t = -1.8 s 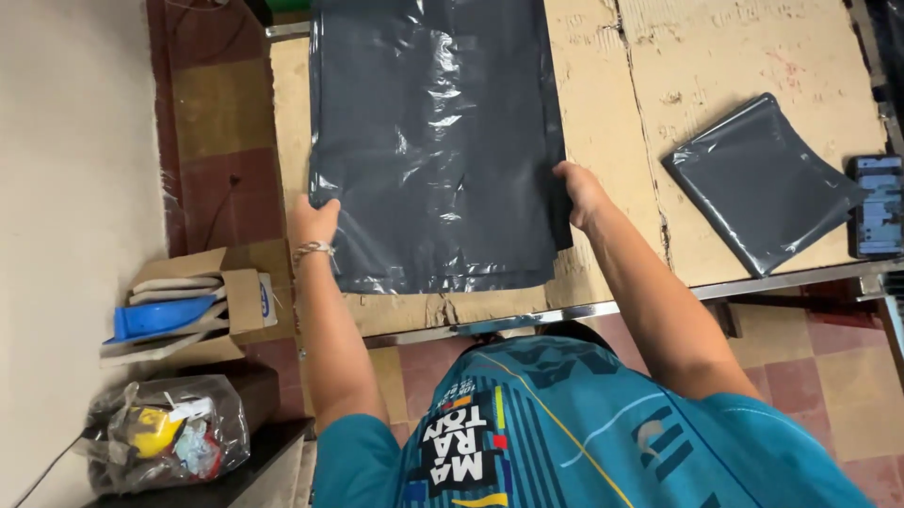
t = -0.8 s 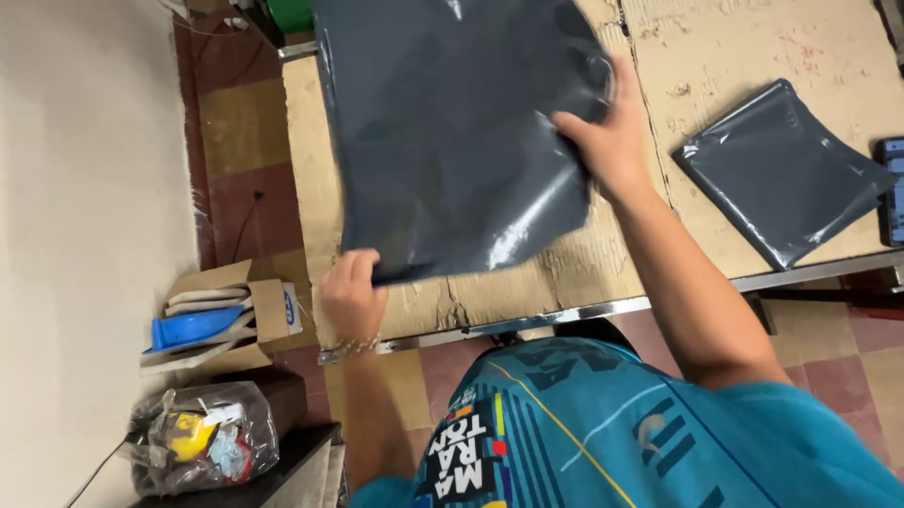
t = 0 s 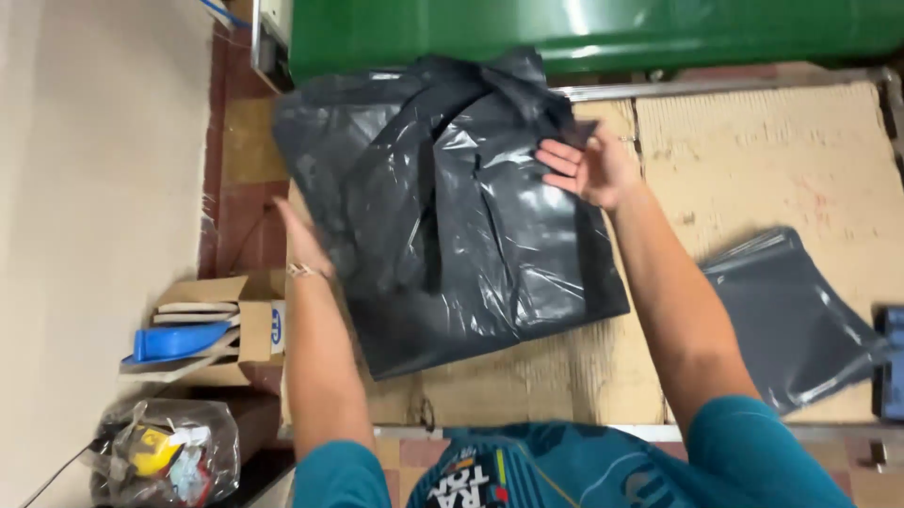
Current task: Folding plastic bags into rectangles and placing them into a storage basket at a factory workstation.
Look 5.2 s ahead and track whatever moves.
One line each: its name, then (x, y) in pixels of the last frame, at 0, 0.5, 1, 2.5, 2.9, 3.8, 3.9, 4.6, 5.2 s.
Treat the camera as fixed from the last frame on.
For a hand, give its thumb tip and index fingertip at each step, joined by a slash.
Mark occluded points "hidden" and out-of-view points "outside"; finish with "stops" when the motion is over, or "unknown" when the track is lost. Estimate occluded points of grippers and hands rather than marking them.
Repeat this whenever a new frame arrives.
dark grey plastic bag: (452, 219) (455, 202) (464, 210) (484, 221) (469, 215) (493, 295) (491, 290) (530, 294) (655, 364)
left hand: (323, 202)/(365, 206) (364, 206)/(336, 212) (357, 231)/(335, 243) (424, 292)/(424, 272) (456, 216)/(462, 199) (418, 357)/(398, 333) (429, 379)/(414, 357) (445, 252)/(462, 273) (576, 339)/(578, 333)
right hand: (589, 120)/(567, 142) (587, 261)/(616, 248) (595, 291)/(628, 267) (598, 213)/(624, 186) (545, 114)/(558, 101) (586, 317)/(577, 301) (547, 329)/(539, 317) (559, 351)/(556, 345) (632, 351)/(665, 321)

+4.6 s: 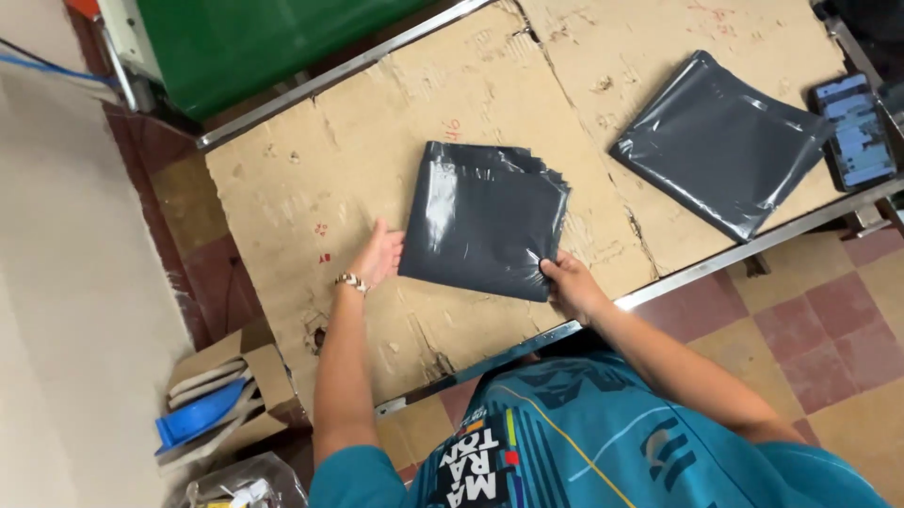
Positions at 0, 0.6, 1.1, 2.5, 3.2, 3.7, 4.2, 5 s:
dark grey plastic bag: (483, 219) (608, 223) (771, 123) outside outside outside outside hidden
left hand: (392, 217)/(419, 232) (524, 229)/(524, 222) (670, 110)/(644, 106) outside outside outside (527, 106)/(542, 109) (309, 68)/(344, 59)
right hand: (534, 262)/(529, 258) (595, 230)/(616, 192) (788, 164)/(804, 153) outside outside outside (846, 56)/(824, 49) outside

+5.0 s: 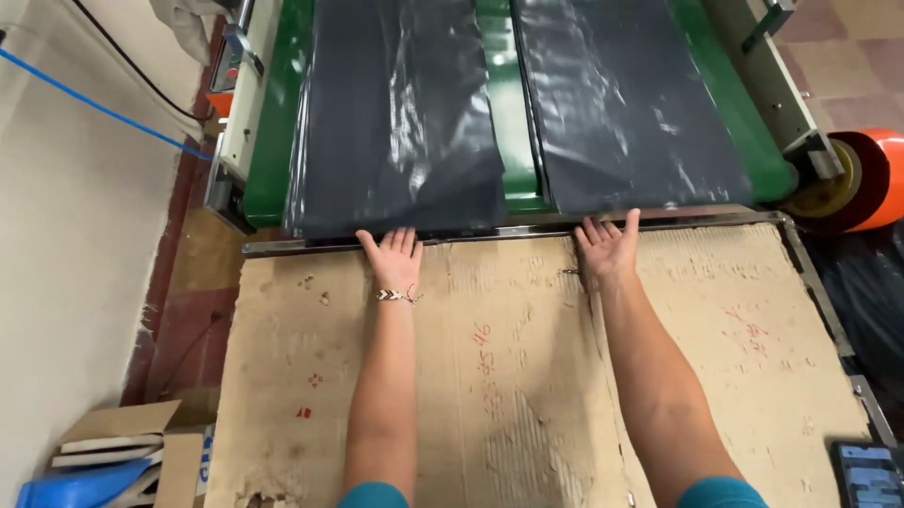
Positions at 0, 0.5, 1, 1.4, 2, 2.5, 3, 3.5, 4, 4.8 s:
dark grey plastic bag: (398, 99) (373, 293) outside (384, 419) (368, 412) (381, 397) (380, 417) (380, 464) (384, 460) (401, 456)
dark grey plastic bag: (629, 92) (651, 272) (655, 322) stops
left hand: (358, 229)/(393, 227) (343, 439)/(354, 411) outside (283, 452)/(255, 435) outside (393, 484)/(379, 450) (274, 350)/(346, 352) (275, 419)/(255, 401) (348, 445)/(305, 406) outside
right hand: (637, 204)/(607, 224) (622, 469)/(593, 486) outside (482, 411)/(495, 388) (513, 479)/(534, 445) (450, 286)/(448, 254) (447, 334)/(448, 328) outside/(473, 488) (412, 426)/(434, 372) outside

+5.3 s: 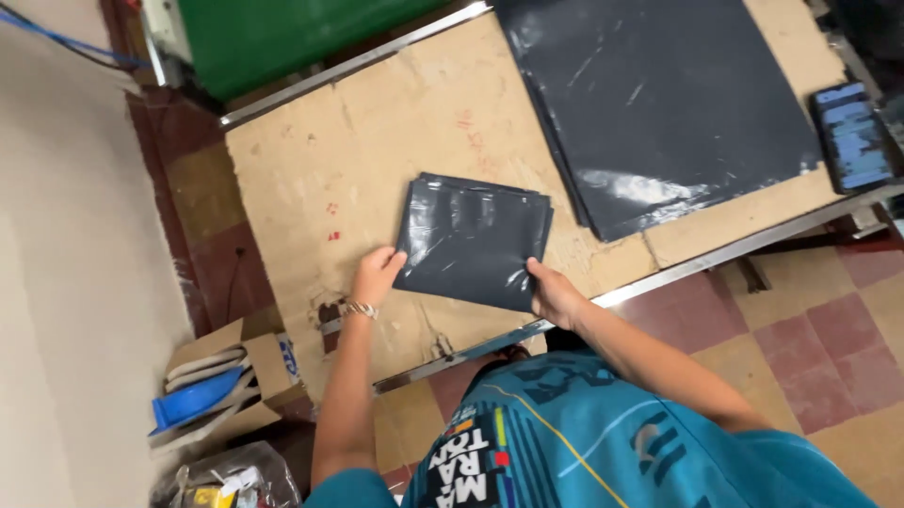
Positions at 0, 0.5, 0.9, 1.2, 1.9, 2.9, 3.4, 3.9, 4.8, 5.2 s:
dark grey plastic bag: (473, 240) (431, 262) stops
dark grey plastic bag: (657, 85) (657, 85) (648, 56) (662, 49) (706, 89) (615, 94) (611, 94) (628, 160) (642, 159) (642, 146)
left hand: (405, 255)/(398, 250) (476, 233)/(467, 212) (583, 196)/(603, 179) (581, 190)/(598, 175) (633, 299)/(612, 295) (530, 66)/(503, 51) (581, 47)/(596, 59) (487, 131)/(479, 124) (606, 162)/(584, 126) (614, 232)/(591, 194)
right hand: (525, 258)/(510, 266) (732, 108)/(749, 85) (740, 92)/(775, 65) (782, 95)/(773, 61) outside outside outside (756, 126)/(754, 121) (646, 146)/(660, 107) (691, 147)/(699, 110)

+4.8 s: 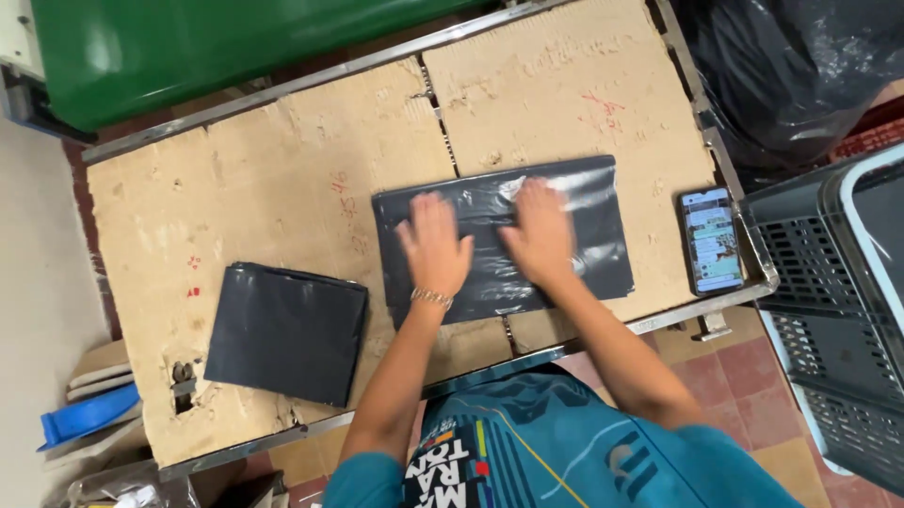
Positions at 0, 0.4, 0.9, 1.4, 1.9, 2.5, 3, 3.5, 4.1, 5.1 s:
dark grey plastic bag: (503, 240) (498, 231) (533, 248) (550, 225) (556, 239) (429, 270) (268, 344) (259, 337) (285, 344) outside
left hand: (465, 241)/(439, 205) (459, 318)/(440, 277) (526, 277)/(517, 291) (483, 214)/(470, 220) (508, 207)/(495, 202) (174, 357)/(206, 335) (200, 343)/(197, 344) (242, 345)/(195, 323) (269, 289)/(252, 272) outside
right hand: (506, 228)/(522, 190) (541, 239)/(556, 200) (535, 335)/(522, 310) (589, 281)/(587, 289) (596, 242)/(633, 195) (472, 250)/(482, 248) (285, 311)/(294, 308) (297, 436)/(251, 420) (284, 351)/(296, 288) outside

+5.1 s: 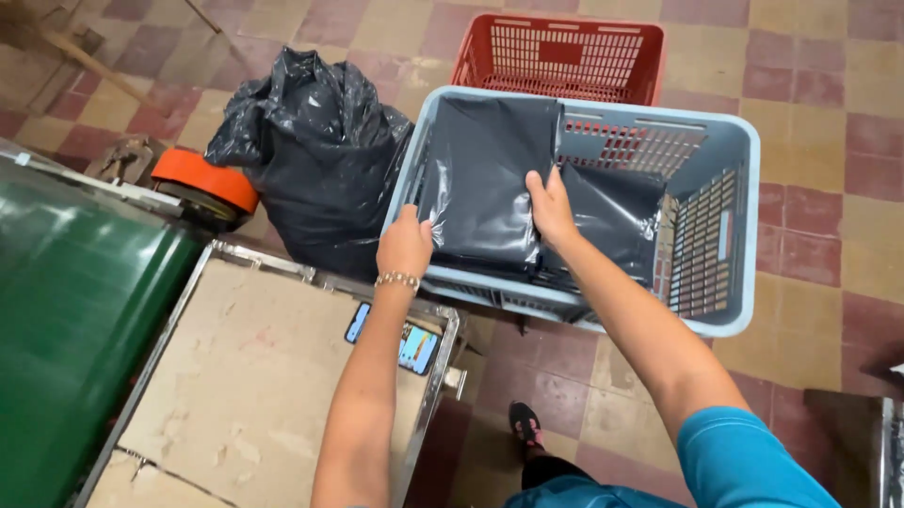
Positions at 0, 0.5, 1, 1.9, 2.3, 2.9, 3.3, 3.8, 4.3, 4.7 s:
dark grey plastic bag: (487, 183) (494, 209) (482, 214) (495, 211) (495, 211) (495, 211) (495, 211) hidden hidden hidden
dark grey plastic bag: hidden hidden hidden hidden hidden hidden hidden hidden outside (21, 367)
left hand: (427, 225)/(416, 217) (472, 241)/(454, 231) (499, 252)/(489, 250) outside outside outside outside outside outside outside
right hand: (530, 171)/(533, 156) (518, 191)/(519, 158) (481, 191)/(468, 161) (432, 433)/(429, 429) outside outside outside (186, 456)/(188, 452) (138, 413)/(132, 426) (128, 388)/(147, 385)

